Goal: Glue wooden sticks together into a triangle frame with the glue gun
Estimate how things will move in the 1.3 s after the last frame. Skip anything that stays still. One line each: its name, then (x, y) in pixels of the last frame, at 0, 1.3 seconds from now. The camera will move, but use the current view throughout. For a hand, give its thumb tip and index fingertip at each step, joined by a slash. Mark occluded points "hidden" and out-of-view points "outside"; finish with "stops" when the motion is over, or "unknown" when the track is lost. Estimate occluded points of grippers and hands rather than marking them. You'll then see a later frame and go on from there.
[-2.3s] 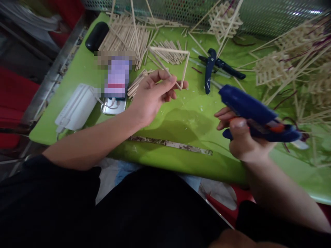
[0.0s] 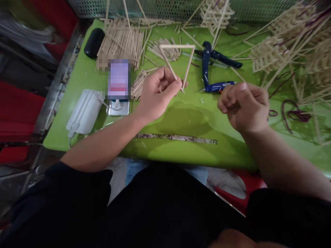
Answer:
wooden stick triangle frame: (179, 61) (181, 50)
left hand: (183, 84)/(175, 89) (180, 76)/(174, 80)
right hand: (239, 81)/(235, 106) (185, 82)/(185, 78)

